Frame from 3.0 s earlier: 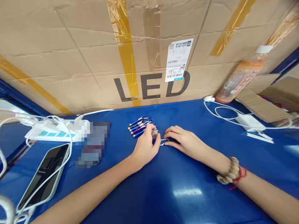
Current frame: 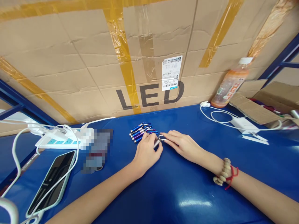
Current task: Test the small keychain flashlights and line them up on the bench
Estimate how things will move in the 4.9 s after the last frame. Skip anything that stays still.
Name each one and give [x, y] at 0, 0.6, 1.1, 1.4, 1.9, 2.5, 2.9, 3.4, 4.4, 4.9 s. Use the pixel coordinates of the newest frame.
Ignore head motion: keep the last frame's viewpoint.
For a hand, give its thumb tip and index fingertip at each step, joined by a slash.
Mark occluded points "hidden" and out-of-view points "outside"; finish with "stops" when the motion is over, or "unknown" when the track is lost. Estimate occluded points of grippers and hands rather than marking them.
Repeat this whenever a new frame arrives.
silver keychain flashlight: [156, 143] [150, 140] [150, 139] [150, 139] [150, 138] [162, 141] [165, 144] [169, 139] [166, 144] [166, 143]
flashlight end cap with silver carabiner: [162, 138] [156, 136] [152, 132] [151, 132] [157, 134] [169, 141] [174, 141] [179, 140] [177, 145] [176, 144]
left hand: [159, 142]/[157, 143] [151, 138]/[146, 125] [146, 135]/[145, 126] [145, 136]/[144, 125] [145, 143]/[145, 137] [160, 140]/[162, 140] [162, 144]/[164, 147] [150, 133]/[154, 134] stops
right hand: [166, 141]/[159, 136] [167, 142]/[160, 136] [168, 141]/[160, 137] [168, 141]/[160, 137] [167, 142]/[159, 135] [165, 143]/[164, 141] [164, 147]/[158, 144] [165, 140]/[162, 140] [164, 144]/[160, 145] [163, 145]/[160, 146]

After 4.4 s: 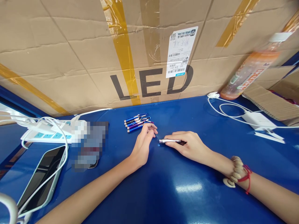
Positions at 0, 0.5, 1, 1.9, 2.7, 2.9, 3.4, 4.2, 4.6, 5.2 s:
silver keychain flashlight: [168, 141] [169, 140] [163, 138] [158, 132] [157, 132] [154, 132] [156, 137] stops
flashlight end cap with silver carabiner: [181, 142] [180, 142] [187, 142] [198, 143] [184, 127] [178, 127] [170, 139] [164, 134] [163, 135] [163, 139]
left hand: [151, 128]/[156, 130] [152, 128]/[157, 130] [161, 138]/[163, 129] [162, 135]/[161, 137] [160, 134]/[161, 139] [160, 133]/[158, 139] [166, 140]/[165, 138] [162, 137]/[156, 142] stops
right hand: [166, 142]/[161, 142] [165, 143]/[160, 143] [170, 139]/[164, 129] [184, 141]/[184, 136] [185, 129]/[180, 126] [181, 127]/[178, 126] [173, 138]/[166, 130] [163, 145]/[158, 136] [167, 139]/[157, 133] [168, 144]/[158, 132]

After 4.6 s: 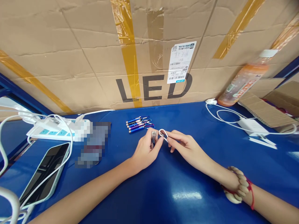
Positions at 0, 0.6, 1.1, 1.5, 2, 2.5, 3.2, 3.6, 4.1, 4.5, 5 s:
silver keychain flashlight: [154, 136] [155, 136] [156, 138] [153, 137] [156, 137] [160, 139] [163, 139] [164, 140] [161, 138] [165, 142] [161, 139]
flashlight end cap with silver carabiner: [164, 134] [164, 138] [166, 140] [167, 136] [174, 126] [176, 127] [179, 129] stops
small button battery: [173, 129] [173, 129] [173, 129] [173, 129] [173, 129] [173, 133] [172, 142] hidden hidden hidden hidden
small button battery: [183, 153] [183, 153] [183, 153] [183, 153] [183, 153] [183, 153] [183, 153] [183, 153] [175, 147] [167, 141] [166, 139]
left hand: [162, 137]/[157, 140] [161, 138]/[157, 141] [162, 139]/[158, 142] [163, 138]/[156, 140] [165, 143]/[159, 140] [164, 141]/[164, 143] [166, 141]/[165, 145] [167, 141]/[165, 146] [165, 139]/[163, 144] [168, 145]/[166, 148] [164, 140]/[164, 143]
right hand: [167, 139]/[158, 133] [168, 143]/[159, 132] [167, 146]/[160, 141] [170, 139]/[164, 138] [175, 130]/[170, 125] [174, 134]/[170, 132] [169, 138]/[167, 141] [170, 138]/[168, 135] [175, 149]/[171, 145] [170, 143]/[167, 135] [170, 142]/[164, 132]

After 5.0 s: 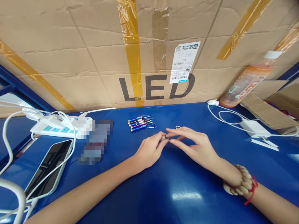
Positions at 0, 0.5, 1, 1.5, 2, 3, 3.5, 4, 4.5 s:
silver keychain flashlight: [163, 138] [157, 133] [160, 136] [163, 135] [165, 135] [167, 143] [166, 141] [167, 139] [160, 130]
left hand: [166, 139]/[166, 142] [163, 134]/[158, 139] [163, 140]/[160, 141] [163, 136]/[165, 139] [163, 136]/[168, 135] [166, 142]/[163, 147] [167, 141]/[164, 146] [166, 139]/[172, 136] [161, 132]/[164, 131]
right hand: [172, 140]/[166, 130] [167, 142]/[161, 138] [165, 144]/[163, 142] [172, 135]/[169, 133] [172, 139]/[169, 138] [170, 145]/[175, 146] [170, 140]/[175, 146] [169, 139]/[174, 143] [182, 129]/[183, 129]

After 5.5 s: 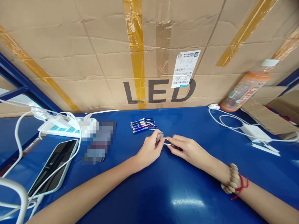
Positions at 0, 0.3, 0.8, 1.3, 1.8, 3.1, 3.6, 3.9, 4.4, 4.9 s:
silver keychain flashlight: [159, 137] [161, 138] [163, 138] [167, 140] [164, 136] [170, 140] [173, 139] [173, 142] stops
flashlight end cap with silver carabiner: [169, 143] [170, 143] [173, 135] [174, 133] [173, 133] [184, 140] [185, 141] [185, 145] stops
left hand: [165, 137]/[159, 142] [165, 139]/[162, 143] [168, 141]/[165, 143] [169, 142]/[168, 143] [166, 138]/[166, 139] [168, 141]/[166, 142] [164, 136]/[164, 130] [154, 129]/[161, 130] [155, 129]/[161, 130] [157, 129]/[162, 132]
right hand: [169, 147]/[166, 144] [169, 146]/[167, 145] [174, 140]/[170, 140] [176, 138]/[172, 134] [175, 139]/[169, 133] [171, 140]/[167, 133] [170, 141]/[169, 143] [168, 145]/[167, 147] [167, 145]/[166, 146] [167, 145]/[165, 146]

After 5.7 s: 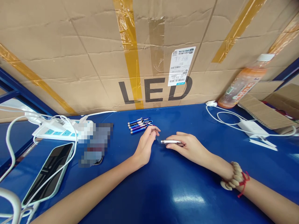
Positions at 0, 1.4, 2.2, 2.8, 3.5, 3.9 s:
silver keychain flashlight: [170, 142] [171, 143] [170, 143] [170, 128] [171, 117] [172, 117]
blue keychain flashlight: [138, 131] [138, 131] [138, 131] [138, 131] [138, 131] [151, 129]
left hand: [154, 130]/[160, 132] [155, 130]/[160, 133] [155, 131]/[160, 133] [162, 143]/[163, 140] [160, 143]/[156, 133] [164, 145]/[165, 136]
right hand: [166, 145]/[163, 144] [165, 146]/[163, 145] [166, 146]/[164, 144] [177, 129]/[170, 124] [182, 125]/[176, 122] [183, 125]/[179, 120]

